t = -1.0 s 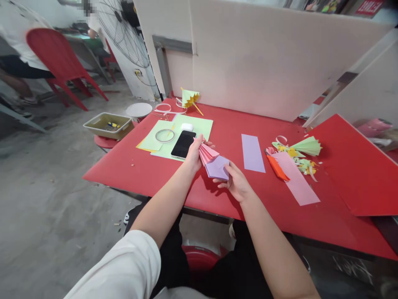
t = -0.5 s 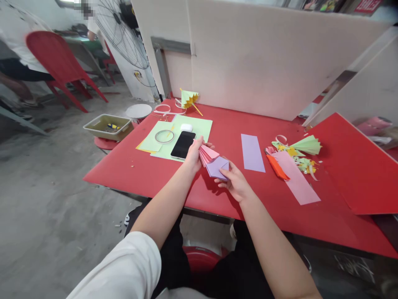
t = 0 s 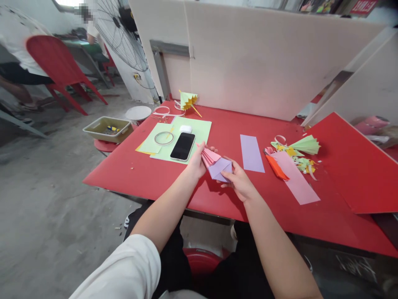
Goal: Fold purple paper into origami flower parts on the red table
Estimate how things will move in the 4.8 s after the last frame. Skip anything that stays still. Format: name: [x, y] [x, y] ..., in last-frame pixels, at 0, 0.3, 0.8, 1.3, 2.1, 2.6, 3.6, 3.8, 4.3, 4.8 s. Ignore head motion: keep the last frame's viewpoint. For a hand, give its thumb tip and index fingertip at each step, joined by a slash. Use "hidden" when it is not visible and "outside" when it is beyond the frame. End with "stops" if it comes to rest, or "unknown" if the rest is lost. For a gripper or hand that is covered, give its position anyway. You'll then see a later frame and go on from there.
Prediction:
folded purple origami paper: [220, 170] [220, 171] [217, 172] [216, 178] [253, 149] [252, 148] [252, 148] [254, 147] [257, 146] [258, 158]
pleated pink paper cone: [210, 157] [207, 157] [209, 158] [210, 160] [233, 187] [232, 190] [230, 188] [229, 186] [227, 184] [220, 163]
left hand: [203, 139]/[205, 146] [195, 137]/[199, 143] [202, 143]/[204, 150] [210, 145]/[209, 151] [249, 178]/[244, 181] [249, 181]/[243, 183] [248, 177]/[243, 182] [247, 177]/[242, 181] [244, 174]/[240, 177] [219, 144]/[218, 144]
right hand: [221, 171]/[223, 157] [222, 172]/[226, 156] [219, 175]/[224, 156] [220, 171]/[221, 159] [259, 158]/[265, 148] [257, 158]/[262, 150] [258, 158]/[264, 150] [260, 157]/[262, 152] [261, 156]/[262, 155] [266, 157]/[265, 158]

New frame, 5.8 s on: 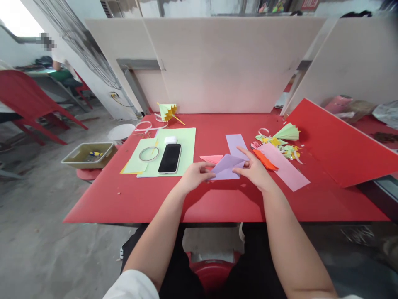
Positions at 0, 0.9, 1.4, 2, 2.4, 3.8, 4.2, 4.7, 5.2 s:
folded purple origami paper: [226, 167] [213, 160] [188, 151] [205, 165] [211, 169] [216, 165] [215, 168] [216, 176] [211, 177]
pleated pink paper cone: [213, 159] [213, 161] [213, 163] [263, 152] [250, 169] [221, 164] [217, 169] [222, 177] [217, 179]
left hand: [217, 175]/[217, 170] [228, 175]/[215, 154] [206, 168]/[204, 159] [209, 171]/[199, 143] [217, 176]/[211, 147] [220, 180]/[220, 161] [220, 183]/[221, 160] [218, 197]/[222, 157] [210, 199]/[214, 156]
right hand: [234, 170]/[237, 148] [228, 168]/[223, 167] [215, 155]/[216, 147] [268, 153]/[269, 149] [263, 165]/[255, 166] [238, 165]/[227, 161] [235, 174]/[223, 171] [228, 177]/[219, 174] [224, 182]/[214, 168]

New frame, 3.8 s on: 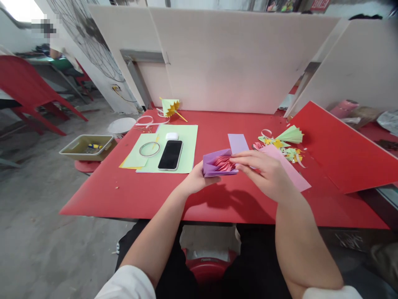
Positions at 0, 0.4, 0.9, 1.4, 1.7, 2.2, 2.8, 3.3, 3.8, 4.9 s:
folded purple origami paper: [218, 164] [217, 167] [218, 175] [213, 176] [206, 157] [210, 161] [220, 181] [220, 180] [219, 177] [219, 181]
pleated pink paper cone: [224, 164] [219, 168] [223, 177] [218, 179] [205, 154] [214, 161] [223, 174] [223, 175] [221, 176] [222, 179]
left hand: [221, 179]/[222, 160] [221, 182]/[223, 160] [218, 197]/[224, 157] [211, 199]/[216, 155] [209, 168]/[180, 134] [213, 171]/[191, 139] [212, 189]/[222, 166] [214, 193]/[226, 176] [219, 190]/[227, 169] [216, 194]/[227, 169]
right hand: [242, 166]/[231, 161] [238, 175]/[225, 171] [231, 177]/[221, 173] [226, 182]/[217, 167] [242, 156]/[237, 148] [233, 158]/[228, 151] [235, 176]/[228, 173] [231, 177]/[226, 177] [230, 178]/[226, 179] [231, 183]/[223, 183]

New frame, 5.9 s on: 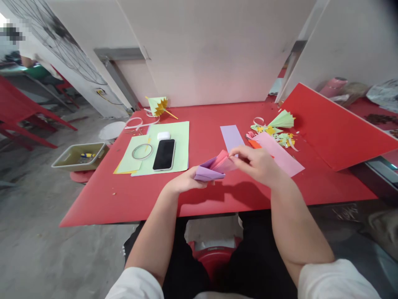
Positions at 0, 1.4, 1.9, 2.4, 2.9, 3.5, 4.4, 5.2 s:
folded purple origami paper: [208, 172] [223, 166] [229, 163] [225, 171] [228, 181] stops
pleated pink paper cone: [223, 163] [224, 148] stops
left hand: [207, 186]/[220, 173] [222, 174]/[222, 179] [220, 169]/[222, 170] [214, 170]/[217, 165] [220, 188]/[222, 184] [222, 192]/[222, 192] [218, 188]/[223, 187] [229, 216]/[224, 191]
right hand: [234, 159]/[232, 162] [222, 164]/[220, 161] [237, 160]/[238, 154] [234, 177]/[236, 160] [232, 191]/[228, 186] [234, 188]/[232, 191] [231, 183]/[230, 186] [231, 183]/[230, 187]

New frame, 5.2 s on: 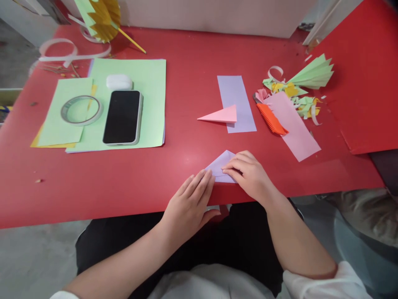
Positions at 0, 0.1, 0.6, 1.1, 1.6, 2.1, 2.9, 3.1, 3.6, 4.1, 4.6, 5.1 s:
left hand: [218, 210]/[215, 179] [214, 209]/[211, 178] [209, 212]/[206, 182] [226, 213]/[222, 178] [224, 209]/[222, 177] [226, 211]/[221, 176] [197, 209]/[201, 179] [197, 212]/[198, 177] [194, 209]/[196, 180] [198, 206]/[200, 179] [192, 204]/[195, 179] [208, 216]/[207, 182]
right hand: [226, 169]/[224, 173] [226, 169]/[224, 173] [226, 169]/[225, 173] [232, 169]/[231, 165] [232, 168]/[232, 168] [231, 183]/[220, 177] [225, 186]/[216, 176] stops

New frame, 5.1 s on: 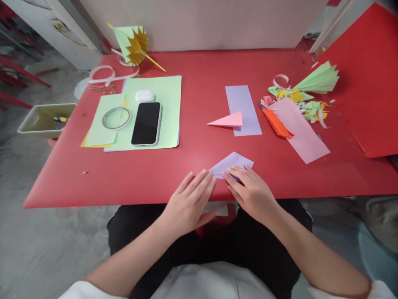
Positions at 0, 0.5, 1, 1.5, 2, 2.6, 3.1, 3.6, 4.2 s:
left hand: [215, 209]/[215, 178] [227, 220]/[222, 178] [232, 211]/[224, 175] [233, 210]/[226, 174] [232, 206]/[227, 174] [234, 209]/[225, 173] [233, 210]/[226, 172] [238, 205]/[227, 174] [215, 206]/[210, 174]
right hand: [232, 185]/[224, 175] [233, 187]/[226, 174] [237, 189]/[233, 173] [241, 188]/[236, 175] [229, 189]/[227, 172] [237, 177]/[223, 168] [233, 170]/[223, 161] [231, 169]/[228, 154] [240, 162]/[232, 153]

